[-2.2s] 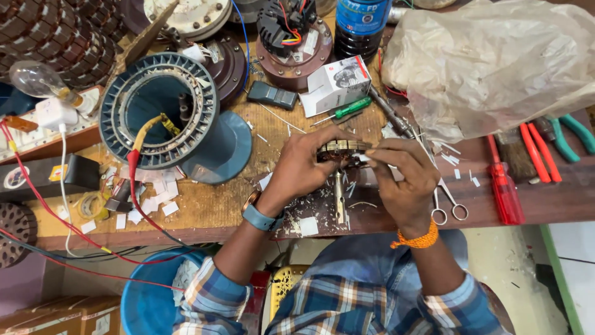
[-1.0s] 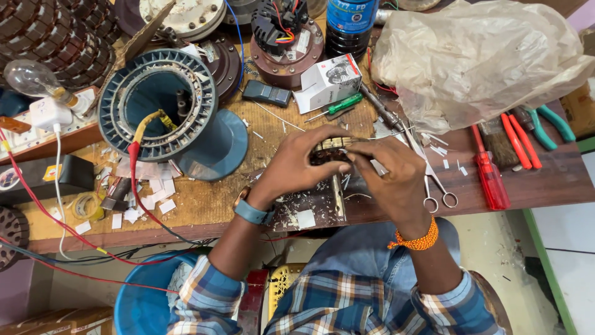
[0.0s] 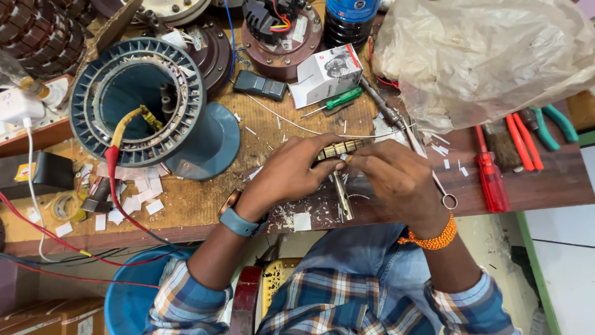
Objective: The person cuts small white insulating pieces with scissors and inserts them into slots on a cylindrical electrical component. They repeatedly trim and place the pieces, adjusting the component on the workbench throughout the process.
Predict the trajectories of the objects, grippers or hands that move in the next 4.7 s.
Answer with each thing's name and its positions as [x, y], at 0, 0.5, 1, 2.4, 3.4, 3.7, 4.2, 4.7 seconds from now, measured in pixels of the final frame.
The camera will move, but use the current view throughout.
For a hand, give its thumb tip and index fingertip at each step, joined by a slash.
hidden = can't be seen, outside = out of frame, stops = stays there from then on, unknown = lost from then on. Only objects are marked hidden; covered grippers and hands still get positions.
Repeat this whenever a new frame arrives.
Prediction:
round motor stator with copper coils and shaft: [338, 151] [338, 152] [335, 168] [327, 181] [340, 182] [341, 179] [348, 182] [348, 182]
small white insulating paper piece: [343, 157] [343, 158] [343, 173] hidden hidden hidden hidden hidden
left hand: [342, 167]/[342, 137] [344, 167]/[347, 136] [338, 184]/[353, 148] [306, 250]/[308, 226] [337, 200]/[336, 176] [326, 207]/[332, 182] [269, 190]/[266, 184] [271, 194]/[270, 177]
right hand: [362, 162]/[353, 156] [357, 174]/[348, 162] [342, 179]/[356, 176] [345, 189]/[345, 168] [350, 193]/[352, 176] [355, 203]/[354, 179] [482, 204]/[475, 200] [471, 218]/[463, 214]

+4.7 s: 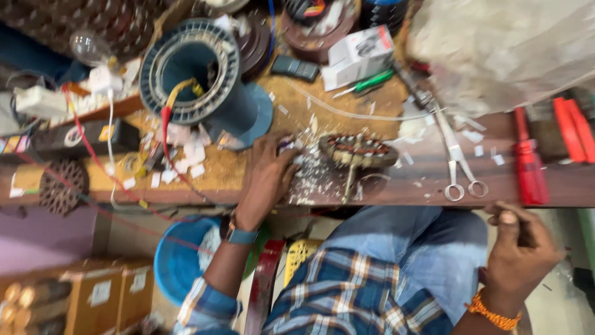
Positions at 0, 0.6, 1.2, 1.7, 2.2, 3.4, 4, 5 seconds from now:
round motor stator with copper coils and shaft: [358, 153] [358, 153] [358, 153] [359, 158] [350, 139] stops
steel scissors: [453, 149] [453, 149] [453, 149] [453, 149] [450, 147] [403, 249] [399, 247] [456, 234]
small white insulating paper piece: [294, 146] [334, 211] [346, 229] [359, 244] [373, 260] [406, 215] [398, 213] [398, 245]
left hand: [297, 169]/[298, 153] [330, 213]/[331, 206] [341, 227]/[341, 221] [358, 247]/[357, 245] [372, 259]/[376, 256] [404, 209]/[406, 205] [398, 204]/[399, 204] [393, 244]/[395, 235]
right hand: [504, 209]/[496, 205] [344, 217]/[340, 207] [363, 223]/[374, 216] [396, 170]/[377, 142] [442, 170]/[456, 150] [384, 297]/[379, 261] [388, 297]/[381, 267] [405, 246]/[409, 231]

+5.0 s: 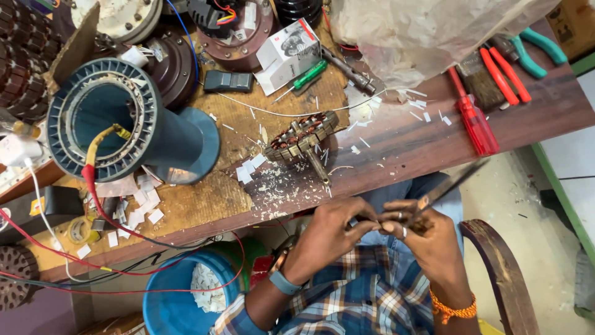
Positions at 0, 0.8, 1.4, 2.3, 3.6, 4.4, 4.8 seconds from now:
steel scissors: [430, 198] [427, 205] [386, 204] [345, 219] [348, 223] [378, 228] [419, 201]
small white insulating paper piece: [380, 226] [387, 228] [343, 204] [333, 191] [331, 192] [330, 190] [364, 207]
left hand: [375, 227]/[374, 218] [382, 234]/[386, 224] [339, 202]/[342, 186] [328, 185]/[329, 183] [326, 184]/[327, 184] [322, 182]/[325, 183] [353, 202]/[357, 201]
right hand: [387, 225]/[387, 209] [388, 239]/[396, 201] [365, 241]/[359, 211] [342, 273]/[332, 249] [352, 277]/[342, 252] [363, 254]/[360, 247] [366, 215]/[375, 199]

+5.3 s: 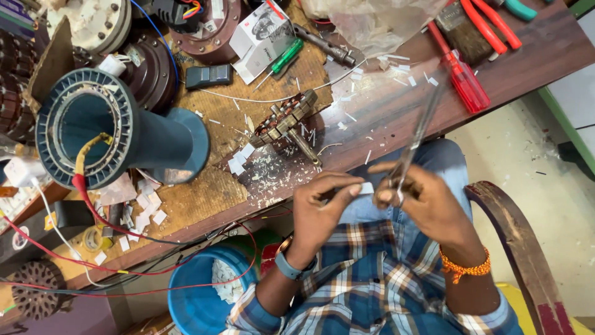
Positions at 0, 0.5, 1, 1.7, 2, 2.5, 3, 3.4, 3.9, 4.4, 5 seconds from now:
steel scissors: [409, 156] [360, 200] [360, 200] [405, 180] [400, 106] [386, 97] stops
small white insulating paper piece: [366, 188] [342, 169] [340, 171] [330, 163] [340, 188] [338, 177] [346, 180] [345, 183] [353, 185] stops
left hand: [357, 187]/[358, 178] [333, 167]/[337, 163] [332, 168]/[336, 165] [324, 164]/[327, 162] [332, 190]/[333, 187] [333, 180]/[327, 180] [343, 183]/[345, 177] [339, 191]/[341, 181] [346, 193]/[345, 184] [347, 190]/[344, 178] [364, 188]/[360, 177]
right hand: [379, 200]/[372, 179] [368, 257]/[354, 227] [367, 254]/[355, 224] [400, 213]/[392, 195] [426, 138]/[423, 110] [350, 182]/[343, 165] [353, 184]/[357, 177] [348, 187]/[348, 181] [357, 187]/[359, 177] [353, 182]/[355, 173] [373, 181]/[376, 168]

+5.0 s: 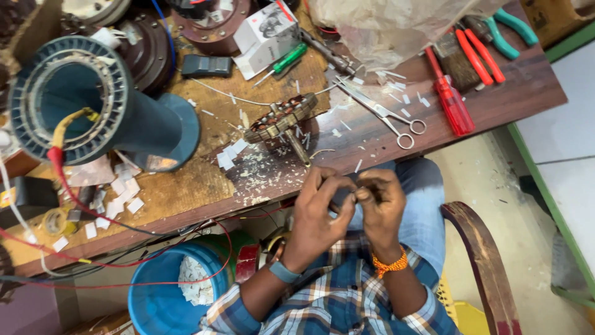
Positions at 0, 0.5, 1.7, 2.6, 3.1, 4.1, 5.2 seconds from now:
small white insulating paper piece: [342, 190] [346, 192] [326, 200] [331, 212] [349, 161] [298, 137] [311, 117]
left hand: [350, 196]/[348, 185] [341, 194]/[342, 185] [319, 203]/[321, 196] [327, 217]/[326, 203] [277, 129]/[279, 78] [288, 129]/[286, 105] [304, 130]/[298, 92]
right hand: [358, 191]/[362, 178] [349, 190]/[357, 188] [328, 205]/[333, 193] [341, 206]/[338, 206] [352, 164]/[352, 151] [309, 130]/[301, 121] [322, 118]/[319, 106]

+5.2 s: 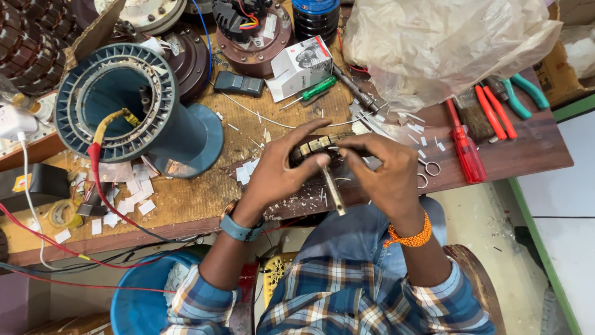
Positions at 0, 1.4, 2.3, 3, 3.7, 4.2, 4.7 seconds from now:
round motor stator with copper coils and shaft: [318, 147] [333, 144] [330, 174] [328, 183] [332, 181] [327, 152] [327, 147]
left hand: [327, 161]/[325, 124] [336, 158]/[337, 130] [327, 188]/[319, 161] [326, 201]/[320, 181] [330, 198]/[327, 177] [308, 165]/[326, 143] [318, 163]/[330, 133]
right hand: [345, 151]/[344, 140] [350, 154]/[344, 146] [339, 186]/[342, 157] [339, 193]/[342, 179] [347, 191]/[352, 164] [347, 188]/[351, 170] [352, 173]/[340, 154]

